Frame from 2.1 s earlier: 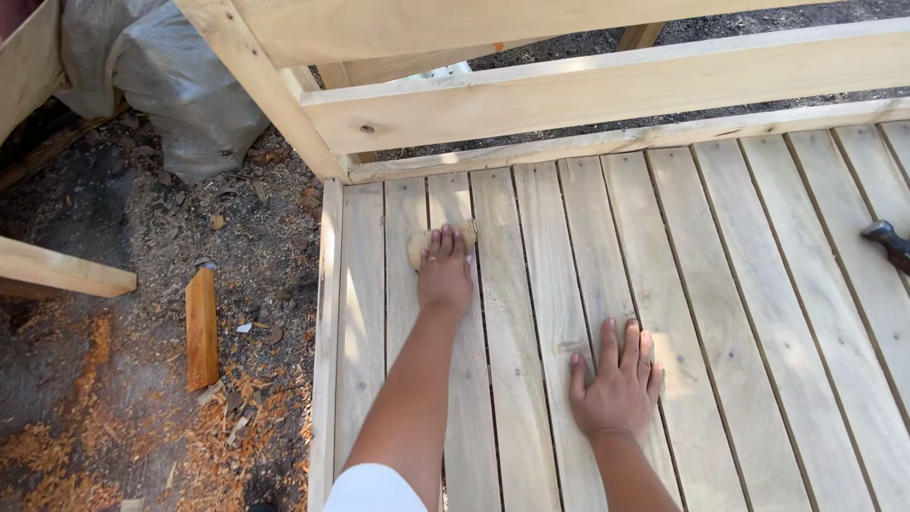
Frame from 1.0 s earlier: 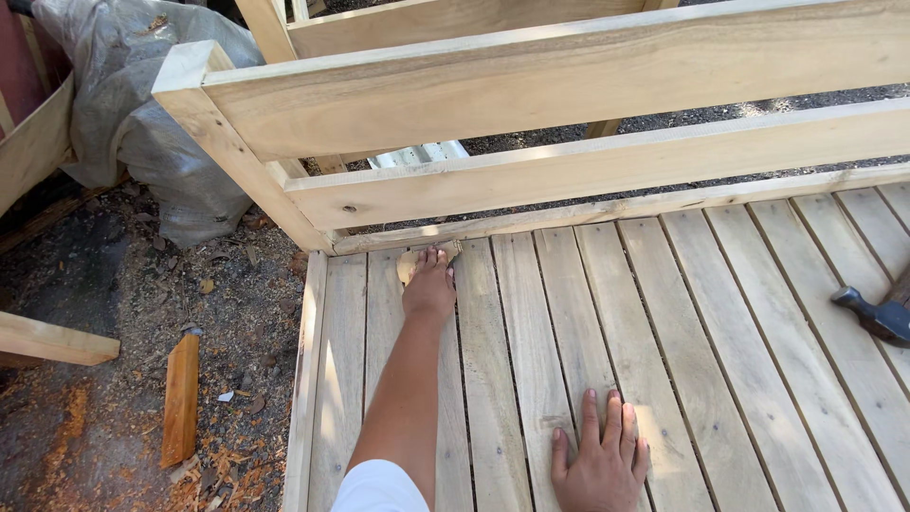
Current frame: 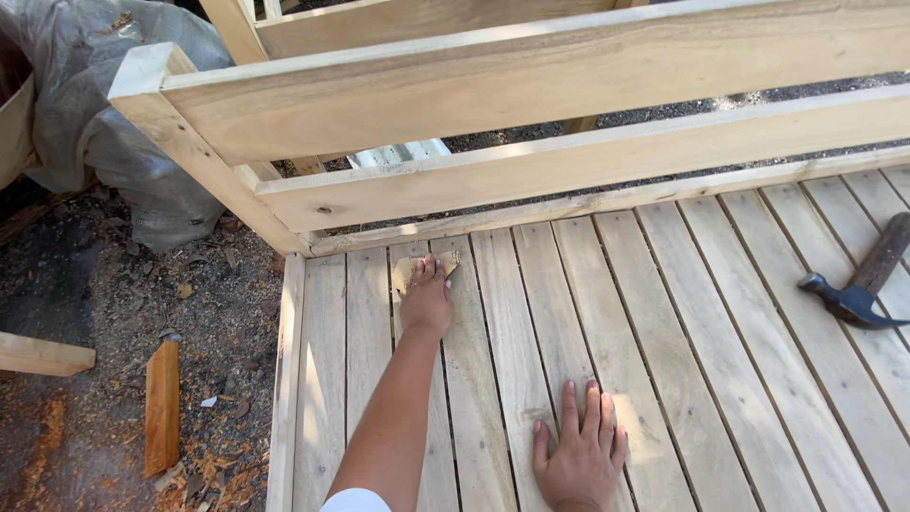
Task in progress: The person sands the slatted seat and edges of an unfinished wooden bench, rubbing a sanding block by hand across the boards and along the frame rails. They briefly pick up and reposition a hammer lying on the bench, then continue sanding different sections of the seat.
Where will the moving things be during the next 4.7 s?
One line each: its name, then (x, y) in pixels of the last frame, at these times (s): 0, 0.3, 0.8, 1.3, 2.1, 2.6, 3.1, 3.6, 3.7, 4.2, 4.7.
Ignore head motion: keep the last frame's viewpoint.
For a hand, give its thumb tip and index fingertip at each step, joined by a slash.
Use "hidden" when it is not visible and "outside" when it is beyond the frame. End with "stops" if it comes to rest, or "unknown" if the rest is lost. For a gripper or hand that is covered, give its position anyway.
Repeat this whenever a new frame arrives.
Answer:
folded tan and black sandpaper: (425, 270) (458, 452) (422, 302) outside outside (388, 482) (386, 503) (374, 377) (369, 343) outside outside
left hand: (450, 274)/(444, 250) (481, 485)/(474, 442) (445, 310)/(439, 282) outside/(444, 511) outside (409, 506)/(401, 463) outside/(401, 478) (397, 386)/(389, 351) (392, 349)/(385, 317) outside (382, 504)/(386, 488)
right hand: (541, 421)/(572, 382) (544, 423)/(574, 384) (543, 421)/(572, 382) (542, 421)/(573, 382) (543, 421)/(572, 381) (544, 419)/(573, 379) (547, 417)/(575, 380) (466, 436)/(501, 396) (469, 436)/(503, 394) (468, 435)/(502, 393) (422, 496)/(427, 492)

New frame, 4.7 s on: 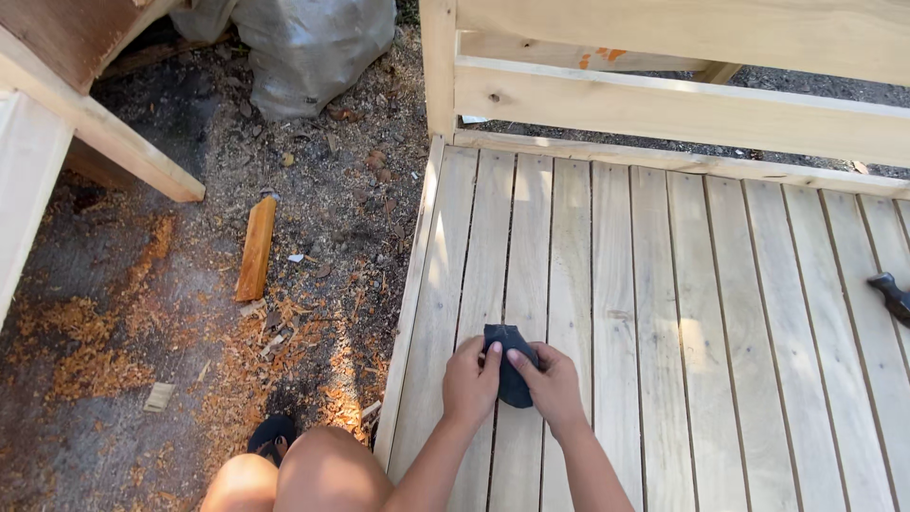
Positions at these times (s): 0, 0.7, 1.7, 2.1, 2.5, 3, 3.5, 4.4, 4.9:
folded tan and black sandpaper: (510, 364) (526, 314) (521, 319) (515, 315) (516, 318) (517, 363) (513, 352) (516, 332) (514, 274)
left hand: (491, 346)/(489, 339) (488, 336)/(472, 297) (489, 334)/(472, 294) (481, 330)/(472, 292) stops
right hand: (519, 351)/(518, 353) (515, 295)/(532, 296) (511, 294)/(527, 296) (508, 297)/(516, 299) (505, 301)/(519, 302) (505, 330)/(516, 331) (502, 329)/(512, 330) (508, 301)/(521, 302) (510, 257)/(521, 258)

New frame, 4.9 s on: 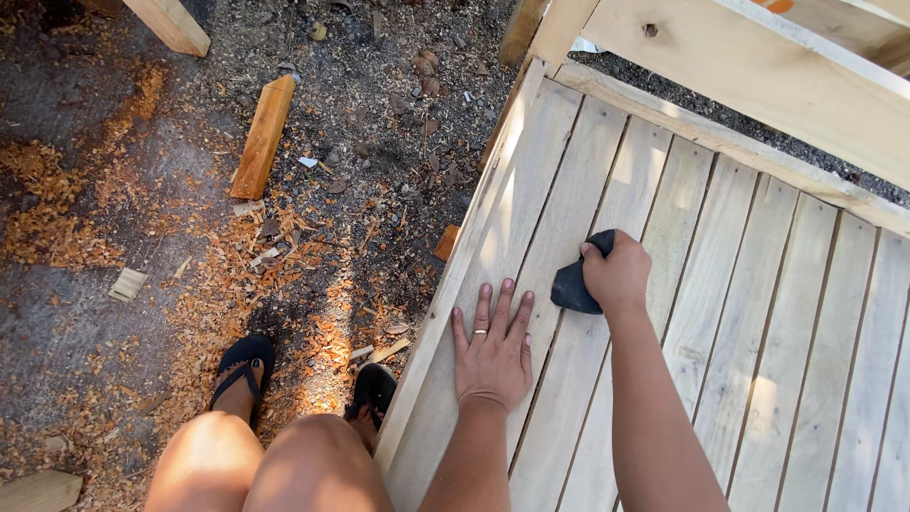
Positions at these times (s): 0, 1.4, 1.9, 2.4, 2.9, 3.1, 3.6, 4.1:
folded tan and black sandpaper: (582, 276) (582, 279) (574, 305) (577, 287) (575, 284) (569, 305) (573, 282) (606, 360)
right hand: (584, 256)/(596, 260) (585, 246)/(594, 256) (573, 265)/(589, 273) (582, 249)/(593, 257) (578, 249)/(588, 254) (576, 254)/(584, 252) (581, 249)/(589, 253) (614, 324)/(618, 317)

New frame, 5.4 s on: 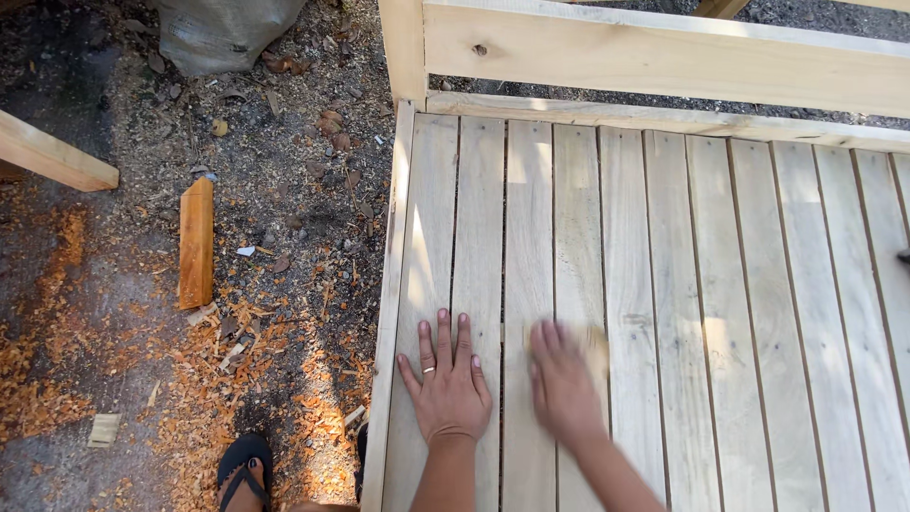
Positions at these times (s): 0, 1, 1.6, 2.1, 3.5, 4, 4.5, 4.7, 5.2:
folded tan and black sandpaper: (572, 347) (630, 438) outside (595, 444) (593, 336) (707, 364) outside outside outside
left hand: (473, 358)/(463, 310) (533, 457)/(526, 397) (545, 450)/(539, 395) (573, 424)/(519, 358) (624, 349)/(621, 316) (702, 374)/(692, 356) outside outside outside
right hand: (529, 355)/(531, 312) (573, 436)/(585, 384) outside/(584, 493) (647, 427)/(616, 415) (708, 395)/(749, 372) (854, 380)/(870, 345) outside outside outside

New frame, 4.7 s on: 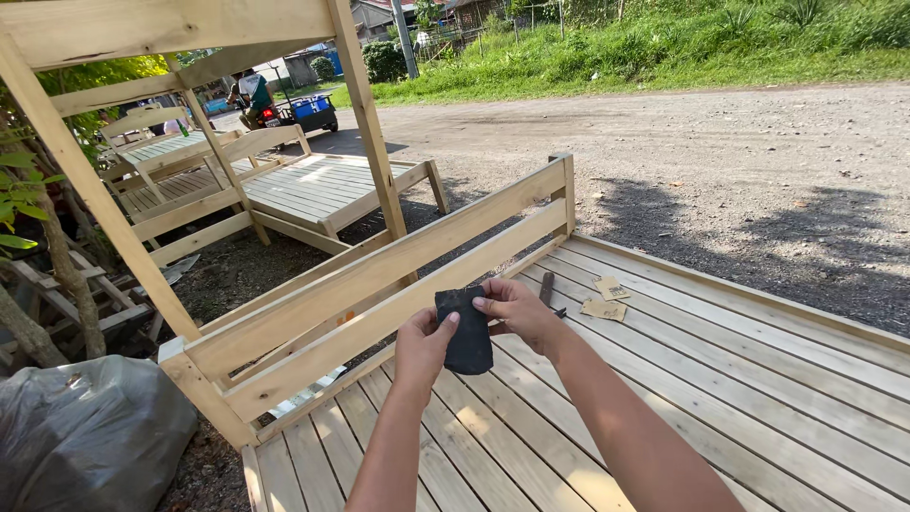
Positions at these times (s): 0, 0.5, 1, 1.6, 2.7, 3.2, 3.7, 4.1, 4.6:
folded tan and black sandpaper: (464, 330) (488, 334) (447, 352) (408, 461) (354, 384) (389, 449) (387, 443) (374, 417) outside
left hand: (456, 314)/(458, 313) (486, 322)/(491, 322) (442, 365)/(440, 358) (426, 461)/(412, 443) (368, 382)/(360, 370) (400, 457)/(394, 438) (401, 452)/(394, 434) (385, 420)/(381, 404) outside/(444, 511)
right hand: (474, 301)/(472, 303) (500, 307)/(499, 313) (499, 323)/(492, 329) (469, 421)/(486, 395) (484, 441)/(500, 415) (481, 439)/(498, 413) (480, 434)/(496, 409) stops

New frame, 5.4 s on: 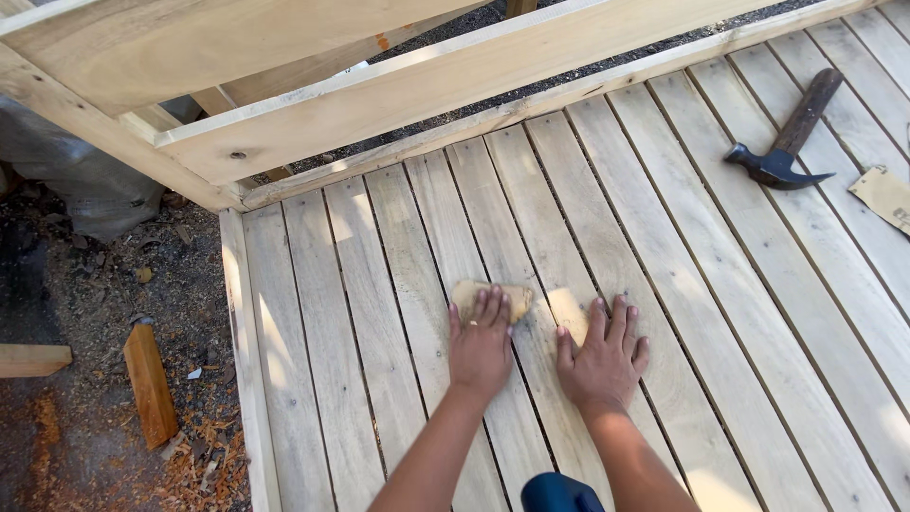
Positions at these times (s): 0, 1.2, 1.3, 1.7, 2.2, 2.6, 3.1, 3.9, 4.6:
folded tan and black sandpaper: (491, 303) (563, 294) (564, 294) (567, 290) (569, 284) (572, 282) (464, 381) stops
claw hammer with wooden handle: (793, 134) (793, 134) (793, 134) (761, 237) (694, 320) (688, 339) (701, 316) (590, 348) (598, 337)
left hand: (510, 319)/(508, 282) (586, 315)/(585, 281) (587, 319)/(585, 283) (589, 313)/(580, 274) (592, 300)/(580, 264) (598, 291)/(587, 254) (492, 397)/(475, 356) (488, 386)/(469, 339) (485, 384)/(464, 336)
right hand: (561, 325)/(602, 292) (698, 237)/(742, 194) (733, 195)/(788, 145) (699, 233)/(711, 227) (677, 367)/(714, 355) (655, 371)/(708, 375) (669, 350)/(723, 349) (583, 384)/(590, 398) (585, 375)/(601, 386)

